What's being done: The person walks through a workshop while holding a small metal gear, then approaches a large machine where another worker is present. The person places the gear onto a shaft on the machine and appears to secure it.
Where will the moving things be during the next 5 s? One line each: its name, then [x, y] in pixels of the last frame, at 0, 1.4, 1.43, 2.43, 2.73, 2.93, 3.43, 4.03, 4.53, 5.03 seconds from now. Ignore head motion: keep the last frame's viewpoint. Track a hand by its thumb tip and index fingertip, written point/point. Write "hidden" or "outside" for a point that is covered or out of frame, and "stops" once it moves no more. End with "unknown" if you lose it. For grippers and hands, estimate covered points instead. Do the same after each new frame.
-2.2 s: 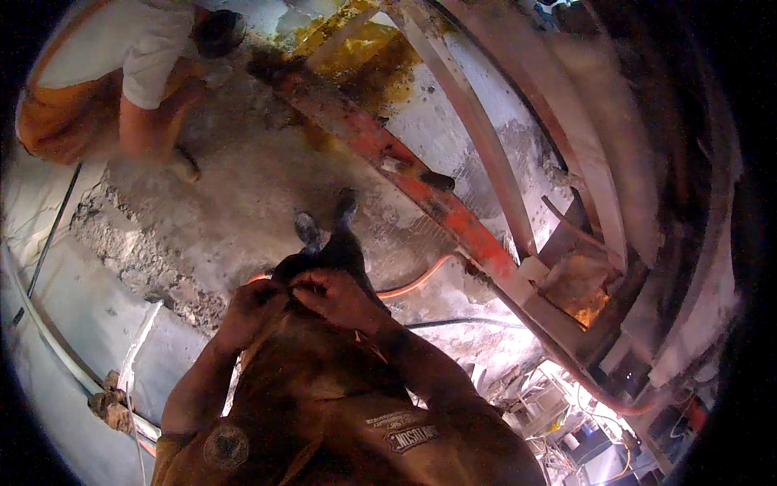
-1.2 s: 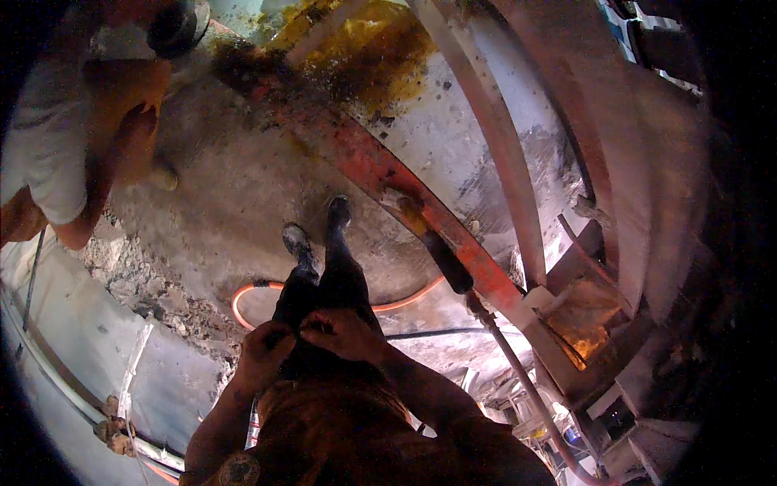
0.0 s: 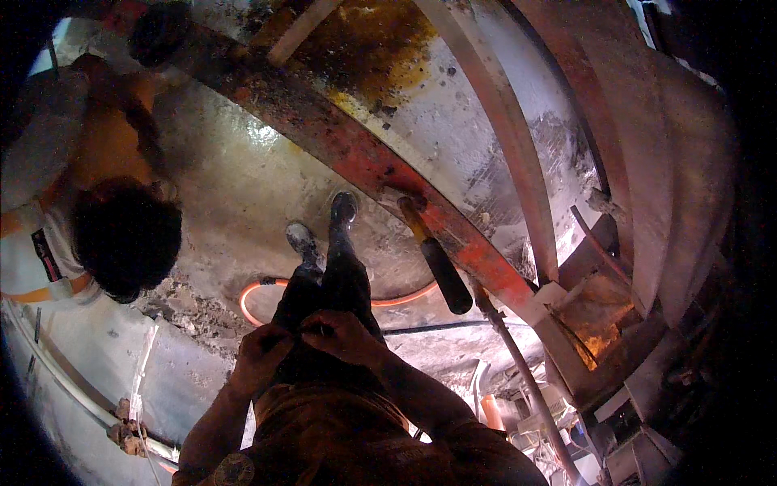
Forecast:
small metal gear: [270, 343] hidden hidden hidden hidden hidden hidden hidden [260, 368] [282, 387]
left hand: [290, 341]/[289, 336] [296, 326]/[294, 321] [297, 325]/[295, 320] [294, 315]/[295, 312] [293, 317]/[294, 318] [294, 323]/[294, 322] [292, 331]/[293, 329] [285, 348]/[287, 344] [275, 370]/[279, 365] [297, 389]/[299, 384]
right hand: [306, 337]/[305, 327] [311, 330]/[307, 318] [311, 330]/[308, 318] [312, 320]/[306, 310] [309, 323]/[306, 312] [309, 327]/[306, 317] [310, 338]/[307, 324] [305, 353]/[302, 340] [293, 375]/[290, 364] [310, 400]/[309, 389]

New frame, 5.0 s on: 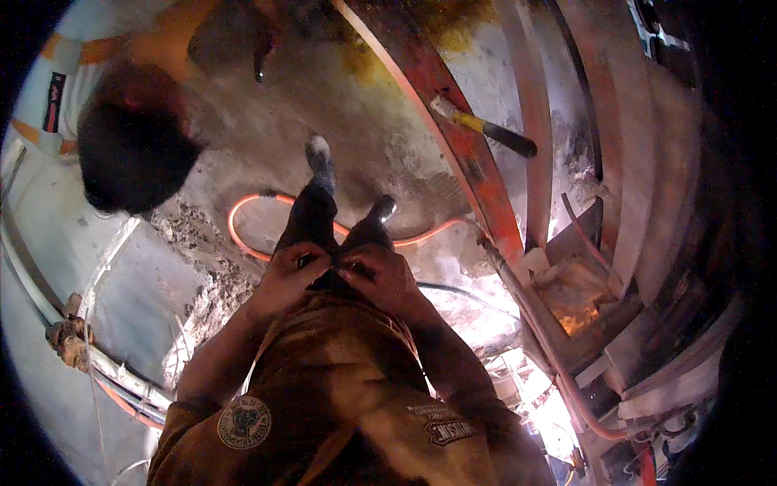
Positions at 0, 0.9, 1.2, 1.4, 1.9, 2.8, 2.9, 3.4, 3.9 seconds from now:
small metal gear: [305, 260] [350, 315] [336, 320] [321, 327] [307, 336] [299, 340] [297, 339] [308, 336] [325, 337]
thin metal pin: hidden [373, 310] [355, 317] [346, 319] [323, 326] [311, 331] [311, 331] [325, 326] [343, 320]
left hand: [326, 261]/[324, 260] [365, 313]/[368, 310] [348, 319]/[352, 316] [331, 327]/[337, 322] [314, 333]/[322, 330] [311, 339]/[309, 332] [309, 338]/[306, 330] [319, 331]/[318, 325] [339, 331]/[336, 323]
right hand: [345, 270]/[345, 257] [379, 311]/[378, 304] [361, 317]/[358, 310] [345, 323]/[342, 315] [328, 332]/[324, 324] [316, 333]/[315, 329] [316, 335]/[315, 330] [330, 332]/[329, 326] [351, 328]/[351, 321]

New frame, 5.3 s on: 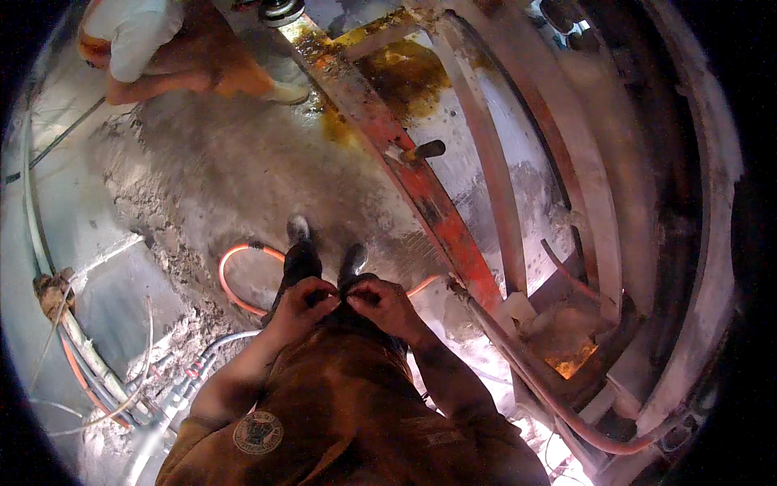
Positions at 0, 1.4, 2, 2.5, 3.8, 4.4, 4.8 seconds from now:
small metal gear: [317, 296] [284, 229] [312, 251] [336, 271] [339, 268] [339, 261] [312, 266]
thin metal pin: hidden [310, 242] hidden hidden [379, 298] [397, 302] [389, 303]
left hand: [334, 300]/[333, 294] [301, 237]/[304, 233] [333, 265]/[333, 260] [352, 282]/[355, 276] [348, 278]/[352, 252] [329, 252]/[338, 254] [301, 252]/[317, 254]
right hand: [351, 301]/[353, 292] [319, 252]/[321, 246] [348, 279]/[349, 273] [368, 294]/[367, 285] [383, 307]/[385, 302] [402, 313]/[402, 307] [394, 312]/[397, 307]

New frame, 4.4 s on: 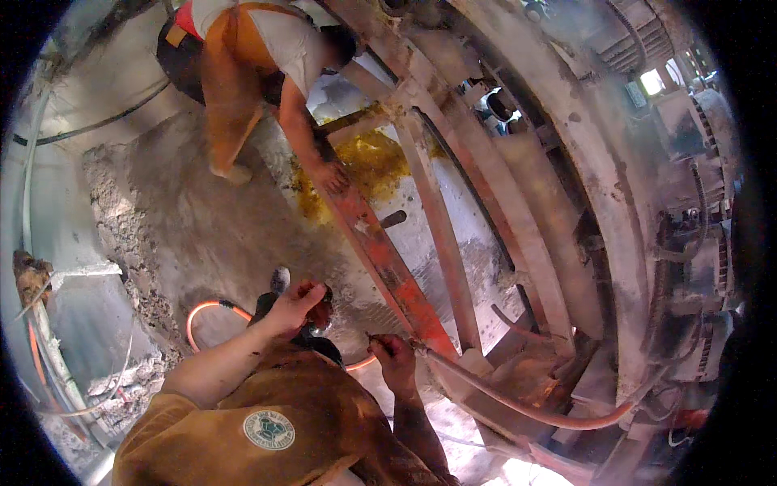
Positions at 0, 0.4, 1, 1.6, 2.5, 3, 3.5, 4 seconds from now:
small metal gear: [324, 295] [306, 292] [313, 282] [310, 286] [285, 287] [295, 291] [297, 299] [328, 320]
thin metal pin: [369, 335] [363, 332] [372, 339] [354, 319] [304, 299] [310, 304] [310, 310] hidden
left hand: [318, 286]/[323, 291] [300, 279]/[310, 285] [299, 272]/[321, 274] [296, 272]/[317, 284] [269, 275]/[289, 276] [279, 283]/[297, 277] [286, 295]/[297, 283] [334, 342]/[333, 307]
right hand: [373, 343]/[373, 340] [368, 339]/[370, 337] [377, 346]/[376, 344] [355, 328]/[357, 322] [314, 309]/[318, 299] [321, 314]/[324, 303] [315, 320]/[321, 308] [341, 331]/[342, 320]

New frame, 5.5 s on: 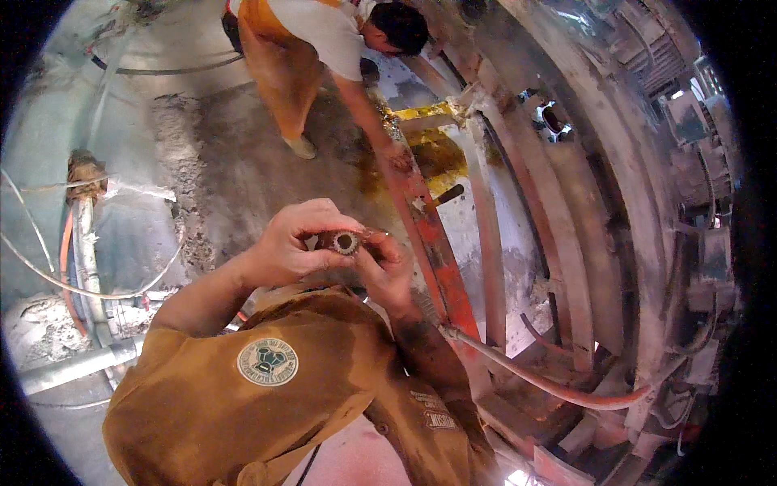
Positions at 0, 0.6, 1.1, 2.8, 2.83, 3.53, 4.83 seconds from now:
small metal gear: [344, 242] [187, 258] [149, 275] [146, 283] [145, 283] [147, 286] [176, 293]
thin metal pin: [379, 233] hidden hidden [162, 280] [161, 280] [157, 278] [184, 284]
left hand: [349, 263]/[358, 231] [197, 277]/[192, 243] [163, 286]/[151, 257] [159, 295]/[148, 270] [158, 295]/[147, 269] [150, 296]/[145, 270] [181, 302]/[177, 282]
right hand: [351, 248]/[351, 235] [207, 257]/[206, 256] [158, 276]/[154, 280] [161, 287]/[156, 286] [161, 287]/[156, 286] [161, 288]/[160, 273] [188, 294]/[189, 285]

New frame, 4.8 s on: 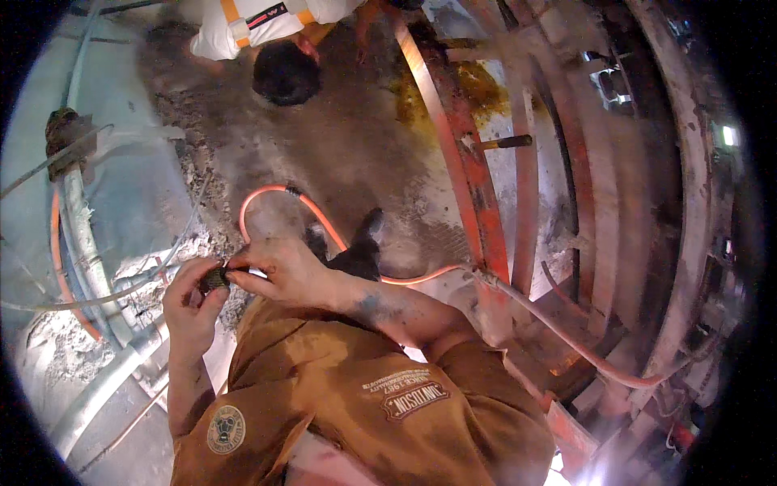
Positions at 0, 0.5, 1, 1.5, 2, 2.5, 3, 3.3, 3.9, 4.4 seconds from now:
small metal gear: [215, 279] [220, 270] [258, 225] hidden hidden hidden hidden hidden hidden hidden
thin metal pin: [227, 269] [234, 263] [334, 217] [435, 144] [487, 113] [475, 84] [442, 80] [445, 89] [411, 94] [409, 86]
left hand: [223, 291]/[214, 263] [227, 280]/[222, 253] [250, 231]/[255, 210] [355, 116]/[364, 111] [416, 56]/[417, 58] [398, 31]/[397, 33] [362, 14]/[359, 20] [373, 4]/[371, 7] outside outside
right hand: [236, 282]/[233, 267] [242, 274]/[241, 259] [341, 218]/[341, 214] [443, 146]/[439, 149] [493, 116]/[489, 118] [482, 84]/[478, 91] [446, 81]/[444, 84] [448, 89]/[445, 92] [414, 94]/[412, 97] [413, 85]/[410, 89]

